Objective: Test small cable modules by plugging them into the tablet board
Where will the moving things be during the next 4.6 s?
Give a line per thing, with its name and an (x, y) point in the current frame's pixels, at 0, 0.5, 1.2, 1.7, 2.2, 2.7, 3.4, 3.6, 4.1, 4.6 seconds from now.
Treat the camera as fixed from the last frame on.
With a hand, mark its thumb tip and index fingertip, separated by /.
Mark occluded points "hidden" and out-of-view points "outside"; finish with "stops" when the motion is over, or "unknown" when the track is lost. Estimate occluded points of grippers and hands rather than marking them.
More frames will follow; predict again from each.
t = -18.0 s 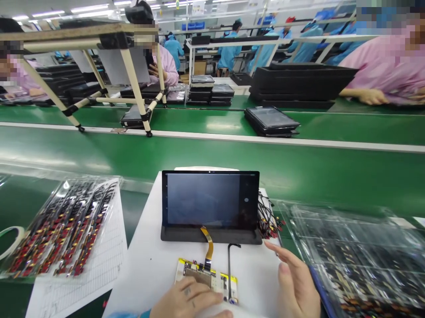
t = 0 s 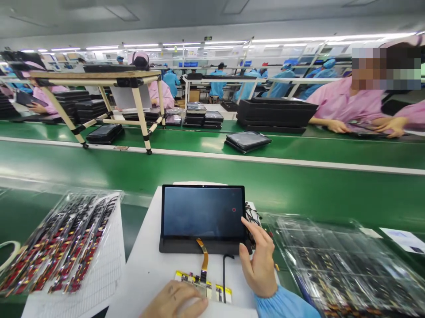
white foam pad: hidden (223, 313) (227, 313) (226, 314) (224, 315) outside outside outside outside outside
right hand: (243, 243)/(248, 222) (231, 242)/(229, 222) (244, 240)/(246, 221) (230, 244)/(228, 224) (235, 245)/(231, 227) (237, 243)/(229, 229) (215, 263)/(211, 240) (219, 259)/(213, 237) (232, 268)/(230, 243) (234, 264)/(237, 238)

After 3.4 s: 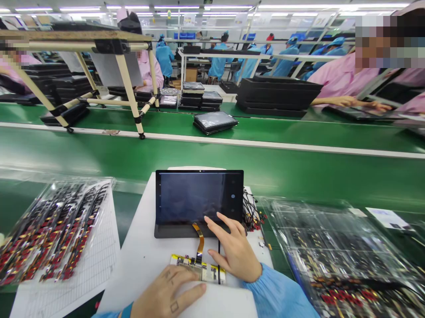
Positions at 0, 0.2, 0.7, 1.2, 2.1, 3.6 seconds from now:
white foam pad: (216, 302) (216, 302) (215, 294) (215, 297) (161, 283) (141, 300)
left hand: (190, 309)/(206, 286) (191, 309)/(208, 283) (193, 297)/(205, 282) (190, 300)/(202, 287) (141, 297)/(152, 270) (200, 290)/(204, 300)
right hand: (211, 245)/(207, 224) (215, 242)/(209, 221) (227, 249)/(227, 227) (229, 245)/(233, 221) (245, 262)/(237, 250) (226, 297)/(220, 297)

